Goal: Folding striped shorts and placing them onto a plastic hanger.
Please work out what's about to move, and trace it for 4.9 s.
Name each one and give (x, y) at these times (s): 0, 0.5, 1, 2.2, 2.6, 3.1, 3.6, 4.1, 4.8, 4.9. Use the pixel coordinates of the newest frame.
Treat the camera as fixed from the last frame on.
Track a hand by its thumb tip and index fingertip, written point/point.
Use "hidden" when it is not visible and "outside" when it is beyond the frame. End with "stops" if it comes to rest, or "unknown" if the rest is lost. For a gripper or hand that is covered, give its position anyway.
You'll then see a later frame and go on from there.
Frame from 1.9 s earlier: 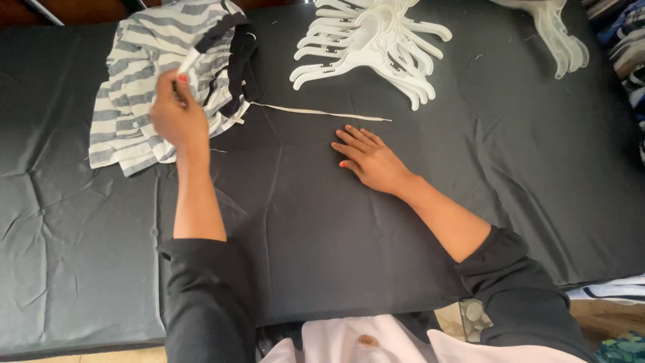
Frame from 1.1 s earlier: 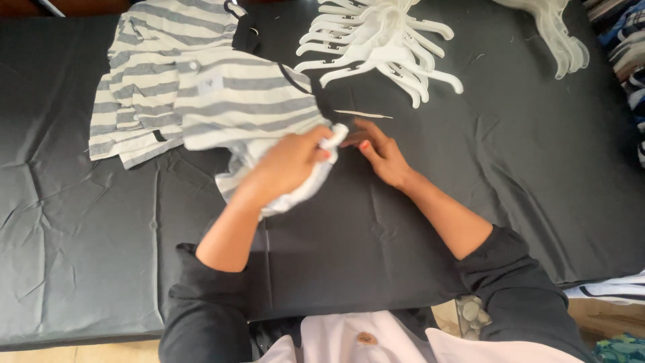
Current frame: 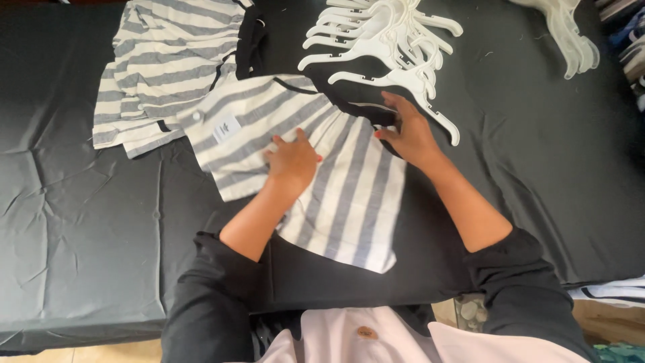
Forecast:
grey and white striped shorts: (307, 161) (321, 177) (347, 188) (360, 191) (360, 191) (360, 191) (360, 191) (360, 191) (365, 215) (365, 217)
left hand: (318, 155)/(297, 132) (336, 188)/(330, 183) (355, 196)/(361, 182) (191, 68)/(193, 61) (205, 71)/(212, 71) (355, 238)/(367, 194) (340, 240)/(343, 202) (337, 223)/(337, 191) (360, 232)/(353, 189) (358, 235)/(354, 191)
right hand: (376, 136)/(384, 95) (349, 166)/(345, 141) (376, 177)/(366, 151) (380, 173)/(364, 150) (378, 169)/(361, 147) (362, 221)/(360, 185) (409, 221)/(405, 187) (416, 195)/(425, 163) (380, 224)/(376, 187) (382, 227)/(378, 190)

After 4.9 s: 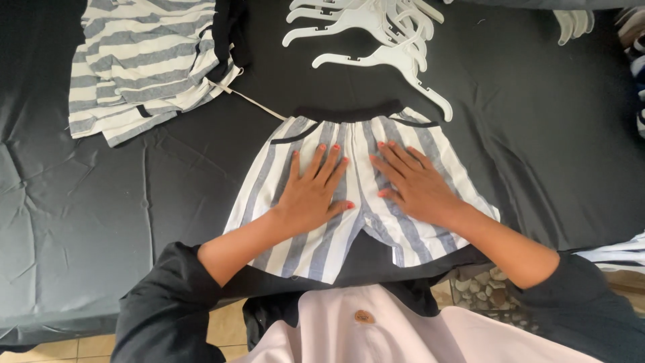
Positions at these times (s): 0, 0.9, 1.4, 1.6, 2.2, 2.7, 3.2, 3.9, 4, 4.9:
grey and white striped shorts: (359, 187) (360, 186) (360, 186) (360, 186) (360, 186) (360, 186) (360, 186) (360, 186) (360, 186) (358, 166)
left hand: (352, 205)/(346, 161) (353, 180)/(353, 140) (353, 181)/(354, 141) (355, 182)/(354, 141) (353, 182)/(353, 142) (352, 183)/(350, 142) (353, 184)/(354, 143) (353, 183)/(352, 142) (352, 182)/(351, 143) (355, 176)/(353, 133)
right hand: (377, 197)/(372, 159) (410, 168)/(406, 133) (377, 116)/(381, 112) (380, 115)/(386, 113) (359, 123)/(357, 121) (366, 114)/(372, 118) (349, 123)/(345, 123) (341, 122)/(345, 119) (338, 137)/(337, 117) (379, 165)/(377, 128)

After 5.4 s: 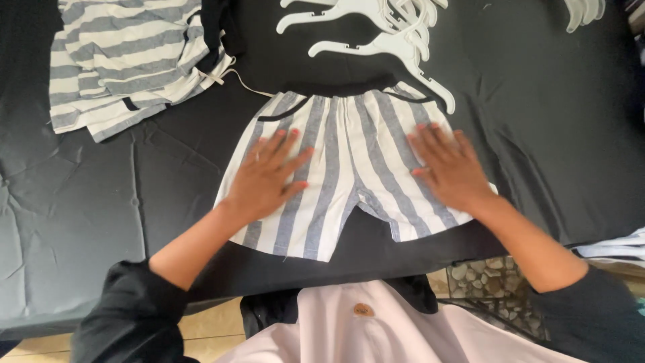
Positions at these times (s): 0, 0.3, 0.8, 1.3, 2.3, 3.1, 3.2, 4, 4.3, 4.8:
left hand: (308, 185)/(313, 149) (326, 214)/(327, 171) (310, 233)/(324, 200) (334, 245)/(345, 200) (336, 243)/(345, 197) (336, 243)/(346, 198) (336, 243)/(346, 198) (292, 231)/(303, 195) (264, 199)/(272, 170) (324, 203)/(330, 164)
right hand: (411, 172)/(407, 135) (404, 186)/(408, 144) (407, 206)/(402, 167) (380, 243)/(363, 209) (412, 206)/(408, 182) (459, 171)/(458, 178) (498, 150)/(487, 149) (433, 183)/(434, 151) (434, 160)/(446, 131) (368, 189)/(358, 150)

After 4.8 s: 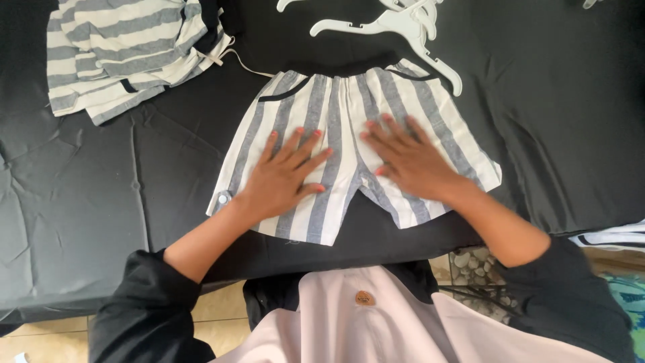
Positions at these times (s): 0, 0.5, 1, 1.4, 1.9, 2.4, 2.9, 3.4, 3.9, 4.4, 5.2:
grey and white striped shorts: (353, 145) (353, 145) (353, 145) (353, 145) (353, 145) (353, 145) (353, 145) (357, 143) (386, 140) (347, 148) (331, 147)
left hand: (326, 189)/(331, 150) (308, 163)/(294, 123) (344, 162)/(343, 118) (343, 163)/(344, 119) (341, 162)/(341, 119) (346, 130)/(341, 87) (339, 151)/(334, 108) (352, 208)/(363, 164) (400, 194)/(405, 154) (285, 100)/(317, 110) (298, 142)/(280, 100)
right hand: (371, 175)/(361, 134) (421, 127)/(437, 90) (400, 125)/(400, 88) (450, 79)/(431, 72) (387, 118)/(385, 84) (366, 131)/(365, 90) (434, 120)/(437, 97) (450, 124)/(465, 115) (461, 130)/(452, 96) (356, 178)/(337, 137) (377, 214)/(362, 159)

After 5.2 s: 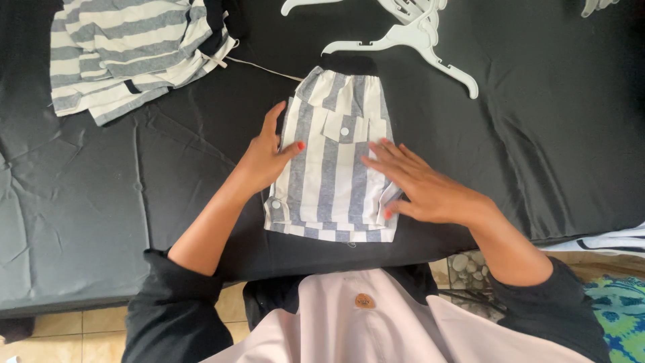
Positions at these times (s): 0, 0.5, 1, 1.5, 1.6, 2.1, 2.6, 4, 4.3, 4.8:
left hand: (301, 145)/(284, 104) (279, 187)/(281, 130) (285, 181)/(281, 142) (325, 194)/(328, 153) (320, 193)/(323, 153) (330, 155)/(325, 117) (333, 146)/(321, 101) (337, 84)/(332, 76) (340, 93)/(336, 93) (339, 92)/(334, 97)
right hand: (380, 218)/(365, 163) (389, 203)/(386, 213) (393, 223)/(385, 211) (366, 207)/(355, 170) (371, 207)/(361, 171) (372, 144)/(371, 114) (347, 131)/(353, 90) (345, 132)/(359, 103) stops

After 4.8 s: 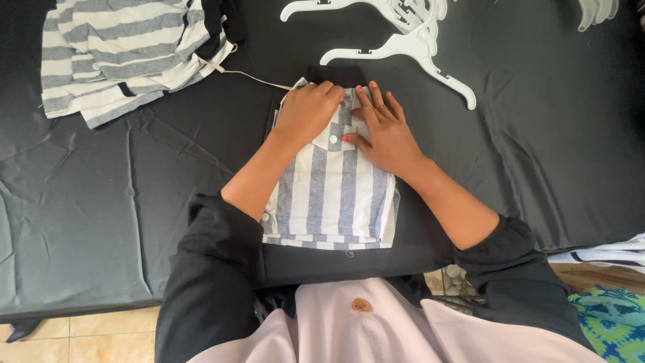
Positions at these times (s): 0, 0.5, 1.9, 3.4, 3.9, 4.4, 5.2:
grey and white striped shorts: (331, 161) (331, 161) (337, 146) stops
left hand: (337, 98)/(332, 102) (325, 133)/(333, 114) (332, 210)/(341, 174) (347, 258)/(359, 224) (306, 211)/(311, 198) (277, 165)/(273, 168) (274, 146)/(281, 129)
right hand: (343, 138)/(356, 109) (344, 138)/(352, 102) (365, 194)/(352, 166) (362, 191)/(353, 169) stops

